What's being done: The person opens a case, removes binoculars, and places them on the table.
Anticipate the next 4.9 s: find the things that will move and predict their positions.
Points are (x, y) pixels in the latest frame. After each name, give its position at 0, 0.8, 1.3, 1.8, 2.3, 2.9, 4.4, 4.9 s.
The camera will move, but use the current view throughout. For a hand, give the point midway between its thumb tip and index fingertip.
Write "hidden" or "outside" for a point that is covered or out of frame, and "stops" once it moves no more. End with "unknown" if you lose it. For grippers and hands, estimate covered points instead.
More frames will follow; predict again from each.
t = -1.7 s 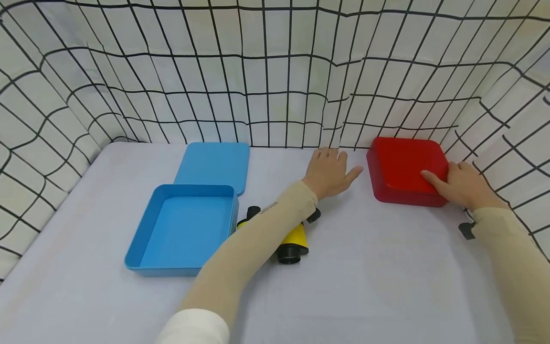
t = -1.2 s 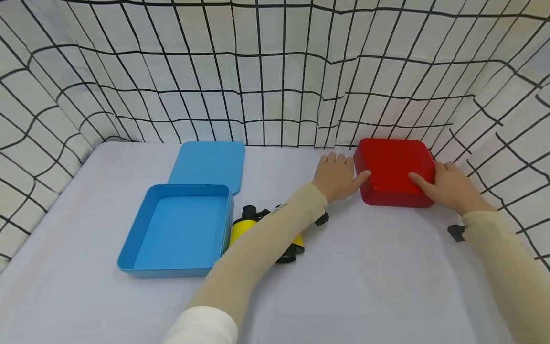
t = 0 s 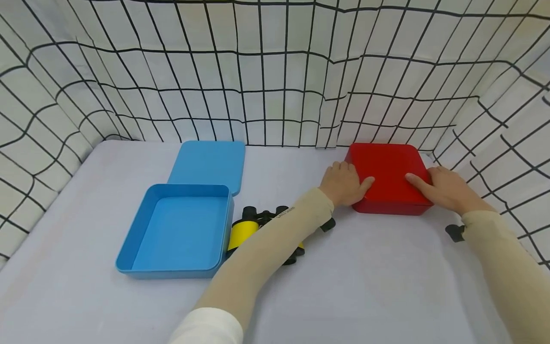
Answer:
red case base: (389, 184) (383, 194) (378, 201) (377, 209) (374, 216) (368, 224) (355, 233) (354, 235)
red case lid: (390, 173) (383, 183) (380, 190) (377, 197) (375, 205) (368, 213) (355, 222) (354, 224)
left hand: (349, 179) (341, 196) (336, 202) (333, 213) (329, 224) (322, 231) (306, 239) (305, 240)
right hand: (404, 179) (398, 188) (395, 196) (394, 204) (391, 212) (386, 221) (376, 233) (375, 235)

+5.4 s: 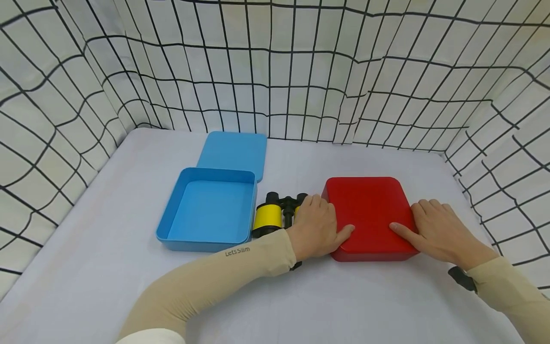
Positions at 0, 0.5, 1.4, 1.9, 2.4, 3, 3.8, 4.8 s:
left hand: (325, 226) (322, 212) (322, 214) (325, 214) (330, 217) (330, 218) (331, 214) (328, 204)
right hand: (389, 224) (393, 212) (393, 207) stops

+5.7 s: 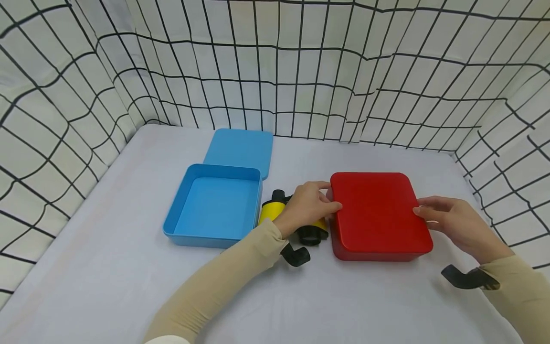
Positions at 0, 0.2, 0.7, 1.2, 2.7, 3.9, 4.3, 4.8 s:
red case lid: (379, 211) (380, 210) (381, 206) (379, 202) (371, 185) (374, 166) (373, 161) (372, 155)
left hand: (325, 195) (325, 193) (326, 189) (325, 189) (317, 171) (320, 154) (320, 150) (320, 146)
right hand: (401, 205) (401, 205) (403, 202) (402, 198) (398, 178) (399, 158) (400, 152) (397, 145)

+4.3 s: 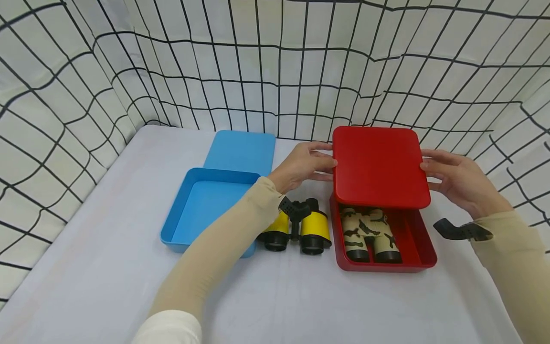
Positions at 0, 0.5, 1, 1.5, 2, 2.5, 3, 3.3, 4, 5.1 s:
red case lid: (380, 166) (379, 160) (375, 156) (371, 153) (371, 153) (367, 152) (367, 154) (367, 155) (363, 159) (360, 167)
right hand: (408, 157) (405, 150) (399, 145) (395, 142) (392, 142) (387, 143) (386, 146) (385, 147) (381, 151) (375, 163)

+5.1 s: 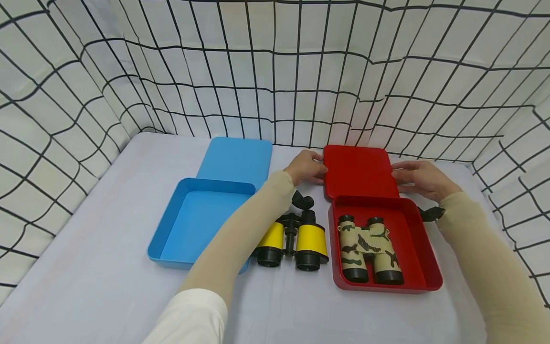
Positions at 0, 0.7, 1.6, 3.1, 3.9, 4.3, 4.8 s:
left hand: (314, 164) (315, 165) (319, 165) (332, 205) (331, 223) (333, 230) (325, 234)
right hand: (377, 169) (378, 171) (383, 170) (379, 175) (373, 199) (369, 213) (369, 226)

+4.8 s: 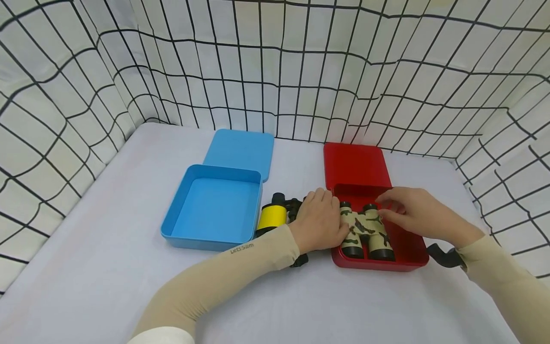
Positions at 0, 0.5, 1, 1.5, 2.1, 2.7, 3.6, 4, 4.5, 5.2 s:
right hand: (366, 211) (366, 221) (358, 226) (353, 224) (352, 228) (349, 229) (350, 233) (349, 233) (350, 234) (355, 232)

